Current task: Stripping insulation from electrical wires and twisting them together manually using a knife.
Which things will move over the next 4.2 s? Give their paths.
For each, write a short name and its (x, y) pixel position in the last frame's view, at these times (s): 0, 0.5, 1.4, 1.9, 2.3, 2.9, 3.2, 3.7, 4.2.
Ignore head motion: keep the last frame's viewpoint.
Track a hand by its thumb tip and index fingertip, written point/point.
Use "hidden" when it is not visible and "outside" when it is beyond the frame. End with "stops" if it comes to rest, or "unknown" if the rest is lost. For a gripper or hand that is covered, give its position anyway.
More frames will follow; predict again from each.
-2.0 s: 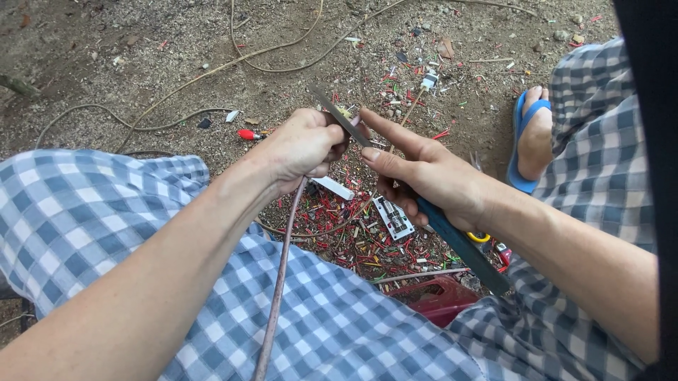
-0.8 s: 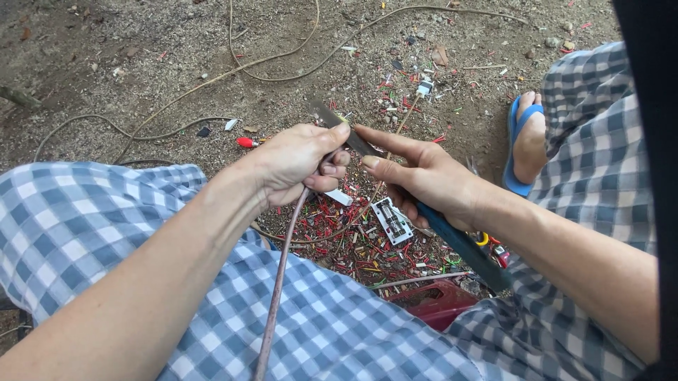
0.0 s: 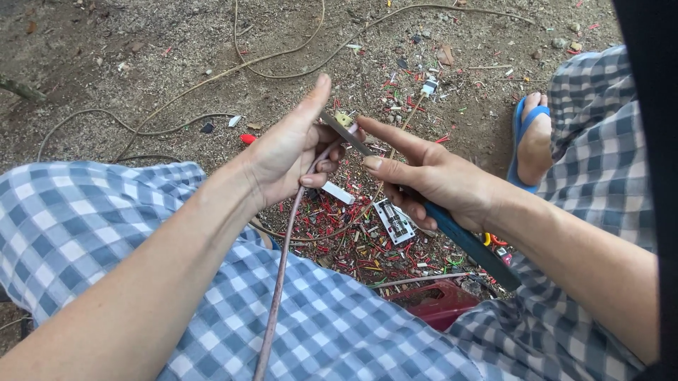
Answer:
knife with blue handle: (417, 197) (417, 194) (431, 179) (425, 178) (416, 183) (412, 189) stops
pinkish-grey electrical cable: (285, 254) (288, 254) (299, 251) (287, 246) (292, 249) (289, 250) (288, 250) (286, 251) (296, 254)
left hand: (319, 77)/(361, 141) (332, 104)/(356, 134) (355, 102)/(367, 153) (336, 116)/(354, 115) (345, 121)/(370, 130) (350, 124)/(370, 141) (345, 132)/(361, 147) (345, 134)/(365, 145) (352, 138)/(360, 152)
right hand: (372, 161)/(360, 117) (375, 156)/(361, 120) (393, 133)/(387, 107) (395, 118)/(375, 98) (376, 141)/(361, 98) (370, 156)/(362, 106) (372, 150)/(360, 109) (371, 150)/(360, 111) (371, 155)/(362, 118)

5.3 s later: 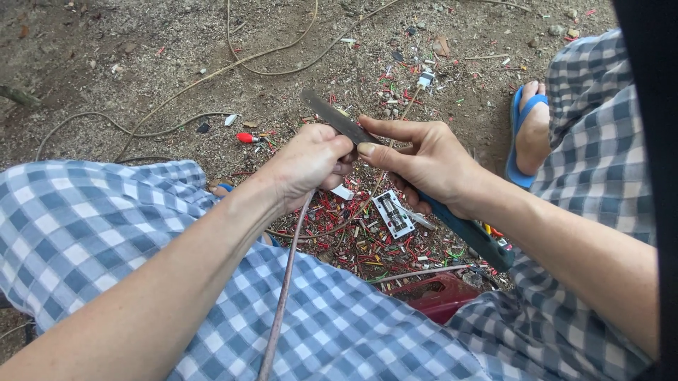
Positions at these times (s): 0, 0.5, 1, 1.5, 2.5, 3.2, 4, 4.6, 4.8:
left hand: (351, 145)/(354, 158) (348, 134)/(355, 152) (347, 132)/(367, 137) (348, 130)/(367, 138) (357, 137)/(349, 160) (356, 133)/(372, 143) (341, 121)/(358, 127) (351, 124)/(344, 154) (353, 122)/(345, 155)
right hand: (370, 155)/(359, 124) (370, 148)/(358, 120) (377, 131)/(365, 99) (363, 154)/(356, 110) (378, 136)/(368, 115) (372, 156)/(367, 104) (369, 154)/(363, 95) (372, 155)/(355, 115) (372, 152)/(356, 114)

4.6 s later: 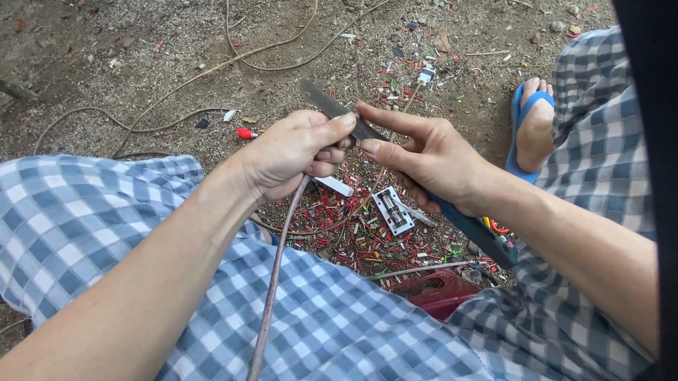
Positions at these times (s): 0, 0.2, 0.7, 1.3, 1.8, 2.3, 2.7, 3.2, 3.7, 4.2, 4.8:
knife with blue handle: (412, 182) (413, 180) (412, 177) (413, 173) (454, 156) (445, 160) (425, 159) (421, 162) (426, 172) (424, 177) (417, 181)
pinkish-grey electrical cable: (281, 248) (281, 247) (284, 248) (271, 248) (287, 248) (296, 245) (300, 247) stops
left hand: (351, 119)/(344, 149) (353, 116)/(345, 150) (355, 110)/(351, 147) (362, 97)/(359, 141) (345, 120)/(362, 135) (347, 126)/(369, 135) (354, 129)/(377, 139) (357, 129)/(377, 143) (367, 125)/(386, 146) (362, 139)/(372, 153) (365, 132)/(375, 121)
right hand: (372, 150)/(356, 109) (372, 147)/(356, 108) (375, 141)/(360, 112) (381, 120)/(360, 120) (430, 82)/(433, 88) (399, 104)/(399, 126) (387, 107)/(375, 121) (381, 121)/(378, 131) (391, 121)/(391, 135) (388, 135)/(384, 141) (377, 141)/(383, 141)

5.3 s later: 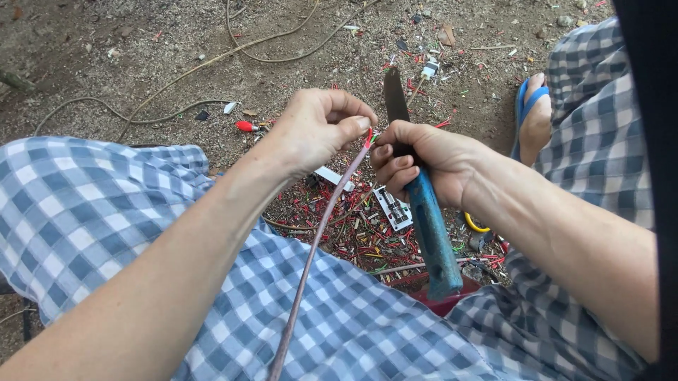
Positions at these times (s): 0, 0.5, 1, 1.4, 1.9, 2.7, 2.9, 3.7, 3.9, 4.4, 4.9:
knife with blue handle: (418, 180) (417, 177) (415, 189) (415, 194) (422, 182) (419, 173) (414, 179) (416, 193) (414, 189) (414, 191) (408, 190)
pinkish-grey electrical cable: (314, 248) (312, 248) (309, 250) (309, 252) (320, 250) (287, 246) (284, 246) (281, 245) (281, 244) (286, 244) (287, 246)
left hand: (363, 124)/(369, 117) (364, 121)/(370, 117) (363, 145)/(363, 132) (363, 151)/(368, 140) (369, 124)/(371, 114) (348, 122)/(364, 134) (351, 124)/(367, 135) (345, 131)/(359, 136) (343, 136)/(360, 140) (345, 122)/(352, 137) (329, 96)/(370, 129)
right hand: (380, 146)/(393, 143) (378, 144)/(388, 141) (376, 147)/(382, 147) (374, 151)/(386, 150) (378, 134)/(393, 134) (411, 77)/(356, 134) (378, 126)/(357, 130) (370, 142)/(357, 129) (368, 141)/(358, 127) (368, 137)/(379, 110) (365, 148)/(361, 111)

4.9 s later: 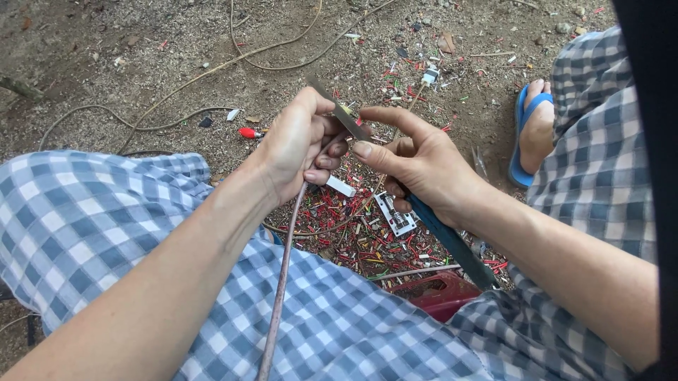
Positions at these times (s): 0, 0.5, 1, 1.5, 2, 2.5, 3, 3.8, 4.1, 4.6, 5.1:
knife with blue handle: (407, 193) (410, 194) (410, 189) (418, 187) (418, 192) (411, 201) (415, 203) (418, 206) (412, 178) (446, 165) (417, 174)
left hand: (327, 100)/(368, 131) (344, 102)/(340, 148) (349, 97)/(345, 145) (345, 125)/(349, 149) (338, 129)/(347, 146) (342, 140)/(350, 157) (357, 121)/(348, 170) (352, 118)/(346, 168) (362, 79)/(368, 129) (328, 104)/(349, 118) (337, 103)/(358, 127)
right hand: (363, 151)/(359, 113) (368, 143)/(354, 120) (369, 136)/(359, 115) (373, 135)/(356, 110) (370, 141)/(352, 117) (367, 149)/(353, 126) (368, 144)/(366, 127) (370, 146)/(370, 133) (378, 109)/(380, 94) (428, 93)/(421, 80) (386, 105)/(380, 120)

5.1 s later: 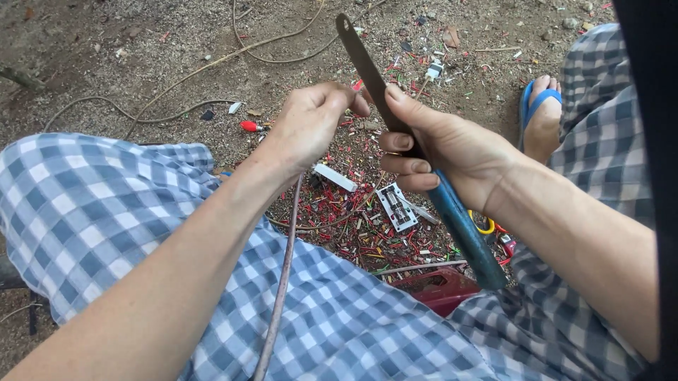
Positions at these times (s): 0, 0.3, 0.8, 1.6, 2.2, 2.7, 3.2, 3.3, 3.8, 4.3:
knife with blue handle: (426, 164) (443, 149) (431, 157) (425, 183) stops
pinkish-grey electrical cable: (291, 235) (302, 234) (316, 236) (320, 245) (326, 249) (321, 246) (330, 250) (330, 249) (333, 246) (332, 244)
left hand: (345, 93)/(366, 118) (359, 95)/(374, 112) (379, 106)/(388, 134) (383, 115)/(384, 113) (383, 130)/(385, 125) (388, 124)/(390, 116) (396, 128)/(404, 122) (398, 128)/(406, 123) (392, 114)/(397, 105) (390, 113)/(392, 107)
right hand: (396, 94)/(390, 109) (423, 65)/(392, 85) (403, 94)/(414, 110) (390, 127)/(395, 133) (387, 133)/(386, 137) (388, 122)/(388, 134) (389, 133)/(401, 138) (388, 135)/(401, 138) (390, 130)/(401, 135) (391, 127)/(394, 134)

